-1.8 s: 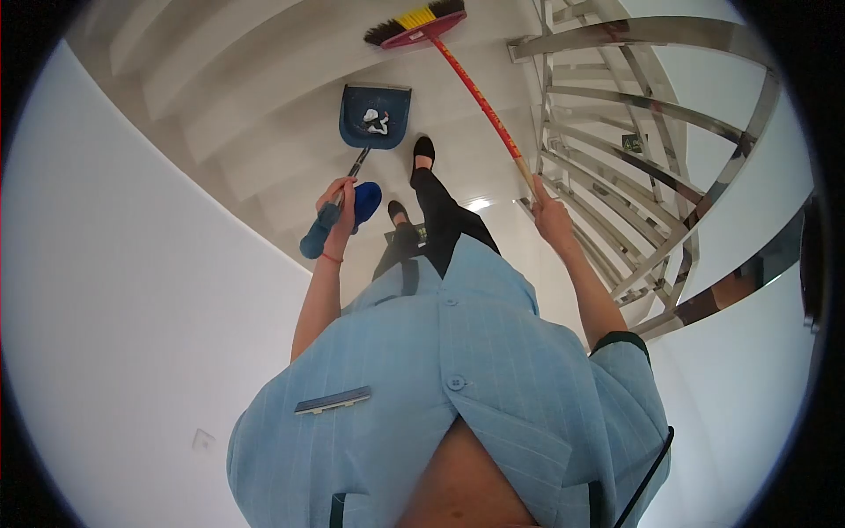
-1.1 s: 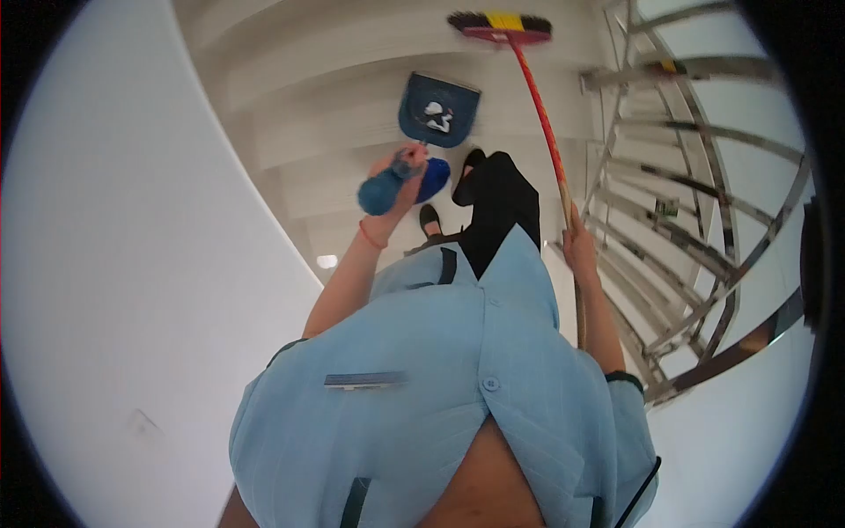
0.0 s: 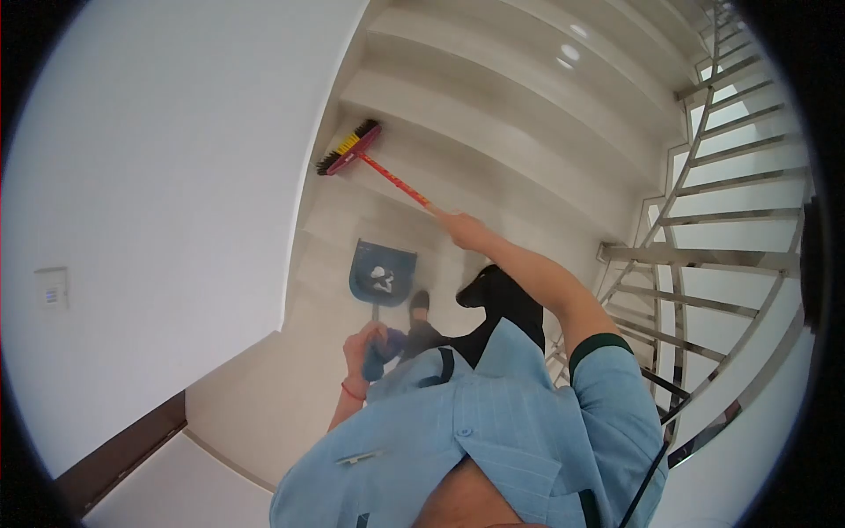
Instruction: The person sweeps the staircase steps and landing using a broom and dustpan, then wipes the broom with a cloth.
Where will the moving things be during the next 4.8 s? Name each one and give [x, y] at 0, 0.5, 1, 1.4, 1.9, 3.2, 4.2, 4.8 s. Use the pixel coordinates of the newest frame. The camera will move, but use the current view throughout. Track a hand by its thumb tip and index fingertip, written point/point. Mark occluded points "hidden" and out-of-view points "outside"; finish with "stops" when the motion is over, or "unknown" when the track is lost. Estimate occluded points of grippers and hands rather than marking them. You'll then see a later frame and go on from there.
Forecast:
broom with red handle and black-yellow bristles: [351, 149] [457, 210] [330, 165] [407, 176] [590, 253] [579, 295] [588, 310] [596, 345]
blue long-handled dustpan: [383, 275] [411, 289] [414, 300] [421, 297] [523, 337] [535, 329] [537, 357] [504, 408]
blue cloth: [391, 345] [399, 351] [403, 359] [418, 359] [494, 379] [514, 360] [513, 382] [466, 434]
left hand: [383, 334]/[385, 334] [394, 330]/[395, 328] [397, 342]/[396, 338] [407, 341]/[406, 341] [499, 364]/[495, 362] [517, 344]/[513, 346] [519, 367]/[514, 367] [463, 426]/[463, 424]
right hand: [453, 230]/[434, 205] [536, 347]/[535, 320] [452, 240]/[431, 218] [520, 275]/[506, 252] [577, 394]/[586, 376] [567, 426]/[576, 403] [554, 421]/[565, 401] [555, 428]/[566, 412]

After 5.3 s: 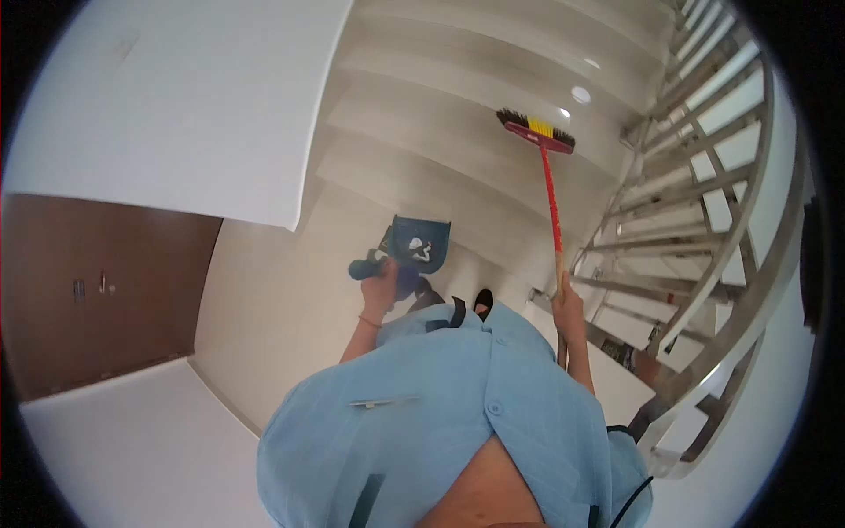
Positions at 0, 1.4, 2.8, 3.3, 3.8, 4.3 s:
broom with red handle and black-yellow bristles: [539, 132] [403, 102] [528, 172] [560, 214] [393, 178] [282, 161]
blue long-handled dustpan: [417, 246] [375, 165] [455, 218] [457, 224] [396, 230] [319, 261]
blue cloth: [405, 280] [361, 201] [429, 254] [426, 259] [364, 284] [303, 320]
left hand: [393, 264]/[392, 265] [356, 192]/[355, 192] [431, 238]/[429, 237] [427, 243]/[427, 241] [364, 272]/[366, 273] [303, 308]/[306, 311]
right hand: [558, 302]/[568, 271] [461, 224]/[464, 200] [520, 352]/[534, 332] [526, 364]/[541, 347] [465, 349]/[471, 323] [357, 201]/[350, 193]

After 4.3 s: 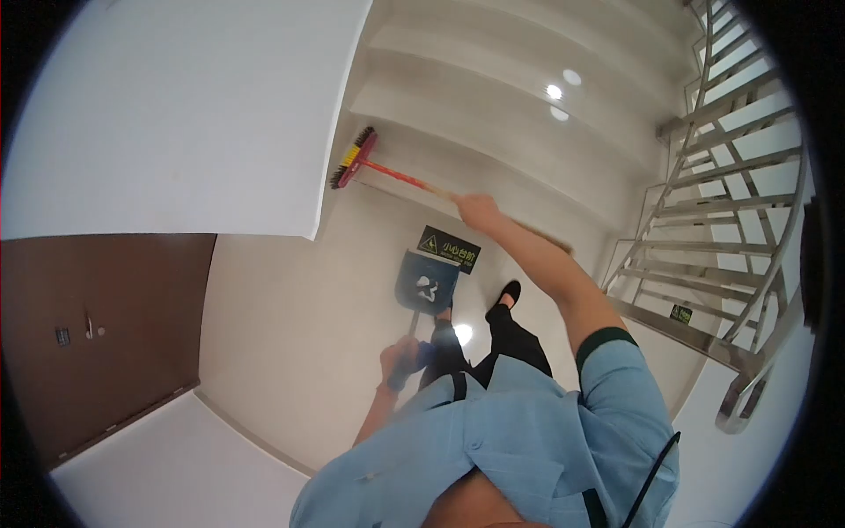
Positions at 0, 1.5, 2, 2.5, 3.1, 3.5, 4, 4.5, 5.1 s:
broom with red handle and black-yellow bristles: [355, 158] [539, 280] [592, 320] [525, 307] [586, 419] [516, 510] [394, 413] [385, 387] [456, 357]
blue long-handled dustpan: [426, 284] [495, 287] [481, 284] [488, 291] [511, 330] [518, 408] [491, 308] [493, 301] [565, 305]
blue cloth: [417, 356] [467, 325] [449, 321] [455, 318] [473, 336] [495, 399] hidden hidden [539, 264]
left hand: [417, 344]/[417, 345] [473, 314]/[472, 311] [455, 305]/[452, 304] [461, 301]/[460, 302] [491, 327]/[490, 325] [510, 403]/[508, 399] [492, 315]/[491, 313] [530, 322]/[528, 322] [563, 261]/[560, 262]
right hand: [464, 208]/[450, 198] [547, 441]/[553, 420] [552, 384]/[552, 388] [535, 406]/[533, 402] [518, 465]/[518, 464] [469, 516]/[465, 516] [381, 392]/[380, 391] [366, 358]/[364, 351] [386, 358]/[381, 354]

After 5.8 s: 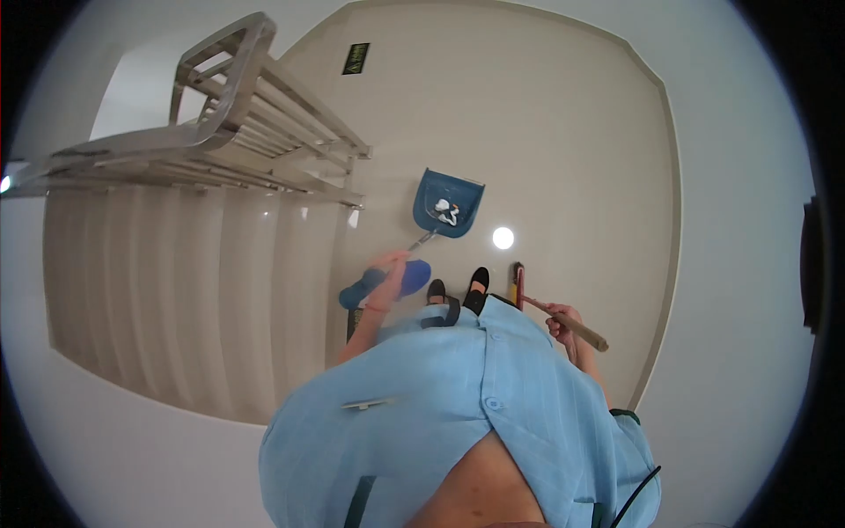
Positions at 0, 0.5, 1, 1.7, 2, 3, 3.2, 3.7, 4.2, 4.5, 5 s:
broom with red handle and black-yellow bristles: [518, 286] [517, 224] [507, 276] [370, 364] [359, 403] [328, 461] [328, 471] [314, 464] [272, 460] [243, 451] [214, 433]
blue long-handled dustpan: [448, 205] [429, 193] [411, 269] [317, 361] [283, 417] [279, 471] [287, 471] [302, 492] [274, 474] [262, 445] [254, 420]
blue cloth: [413, 277] [404, 281] [411, 324] [333, 387] [304, 437] [307, 465] [310, 467] [267, 438] [235, 439] [206, 424] [193, 414]
left hand: [402, 258]/[406, 258] [389, 265]/[394, 262] [386, 311]/[391, 307] [311, 379]/[313, 373] [284, 433]/[289, 430] [283, 469]/[286, 461] [291, 466]/[284, 458] [302, 486]/[304, 486] [271, 474]/[274, 474] [257, 452]/[261, 451] [254, 434]/[258, 434]
right hand: [553, 308]/[550, 305] [550, 273]/[543, 268] [557, 279]/[546, 281] [411, 356]/[420, 354] [349, 397]/[363, 382] [304, 461]/[296, 445] [301, 462]/[297, 458] [258, 437]/[245, 427] [218, 436]/[206, 428] [191, 416]/[183, 408] [182, 406]/[179, 402]

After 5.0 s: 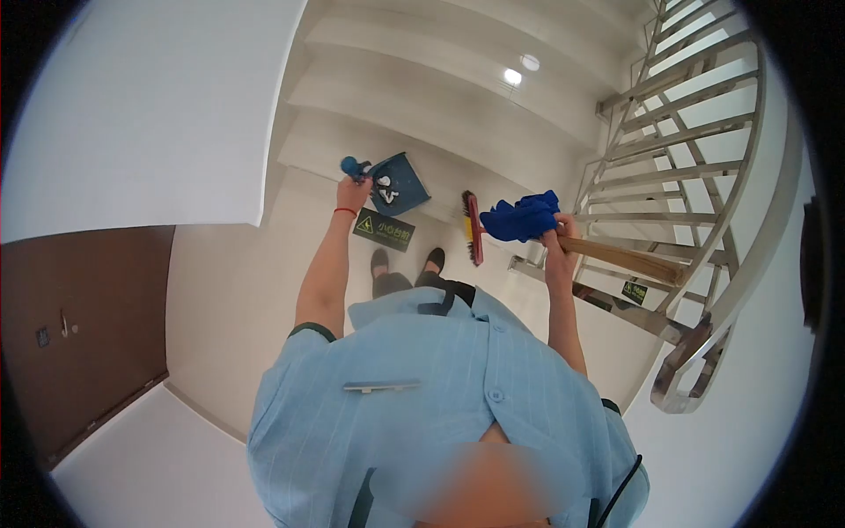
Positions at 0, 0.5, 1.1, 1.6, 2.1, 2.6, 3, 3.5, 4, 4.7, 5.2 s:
broom with red handle and black-yellow bristles: [473, 228] [463, 218] [465, 229] [482, 239] [487, 240] [493, 241] [494, 243] [495, 245] [497, 246] [492, 211] [420, 165]
blue long-handled dustpan: [395, 185] [392, 177] [406, 166] [412, 177] [421, 173] [433, 187] [435, 192] [436, 175] [440, 182] [403, 173] [390, 172]
blue cloth: [520, 218] [504, 210] [500, 220] [510, 231] [512, 234] [516, 233] [518, 233] [518, 238] [525, 238] [476, 153] [443, 148]
left hand: [368, 176]/[365, 179] [358, 195]/[348, 188] [372, 156]/[367, 167] [378, 165]/[375, 170] [388, 157]/[383, 163] [391, 172]/[387, 178] [396, 182]/[394, 187] [390, 180]/[388, 187] [380, 185]/[383, 190] [371, 159]/[368, 161] [368, 156]/[363, 160]
right hand: [547, 224]/[552, 217] [524, 219]/[528, 210] [519, 233]/[522, 225] [526, 244]/[528, 237] [530, 248]/[533, 241] [534, 249]/[536, 241] [533, 247]/[536, 240] [533, 255]/[537, 245] [542, 255]/[549, 243] [487, 162]/[494, 151] [466, 148]/[467, 136]

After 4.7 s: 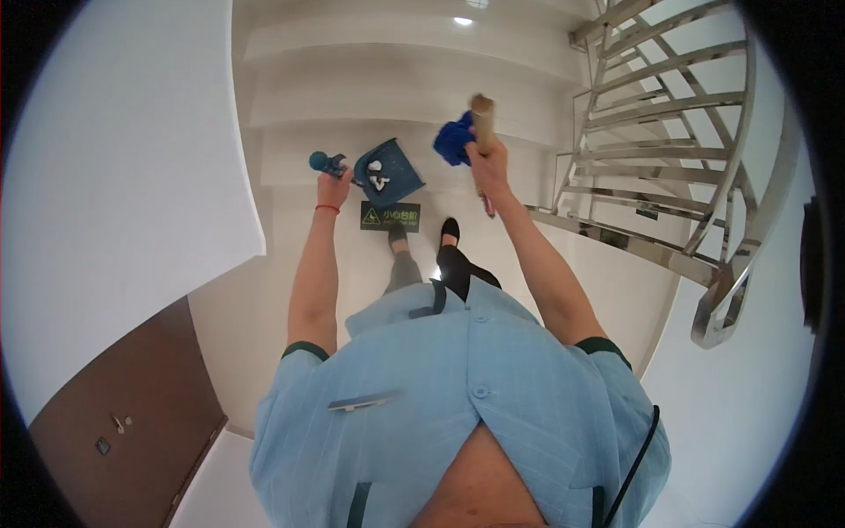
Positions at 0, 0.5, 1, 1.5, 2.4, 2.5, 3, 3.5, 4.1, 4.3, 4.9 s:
broom with red handle and black-yellow bristles: [486, 198] [396, 174] [421, 187] [418, 185] [460, 153] [461, 157] [463, 155] [489, 145] [538, 190] [524, 186] [513, 196]
blue long-handled dustpan: [387, 173] [373, 176] [368, 172] [370, 160] [387, 157] stops
blue cloth: [454, 140] [415, 149] [397, 150] [459, 170] [533, 186] [541, 190] [540, 189] [513, 178] [497, 192] [519, 208] [521, 229]
left hand: [349, 170]/[347, 172] [345, 168]/[341, 172] [343, 166]/[338, 169] [345, 158]/[334, 146] [388, 174]/[378, 168] [388, 172]/[377, 166] [389, 172]/[382, 169] [467, 187]/[466, 168] [503, 192]/[495, 186] [523, 219]/[513, 200] [536, 216]/[538, 189]
right hand: [468, 147]/[473, 133] [440, 143]/[437, 129] [423, 144]/[424, 135] [488, 182]/[492, 165] [560, 193]/[566, 190] [565, 200]/[572, 196] [565, 190]/[572, 191] [531, 200]/[533, 192] [556, 177]/[550, 175] [551, 172]/[550, 170] [537, 186]/[532, 188]

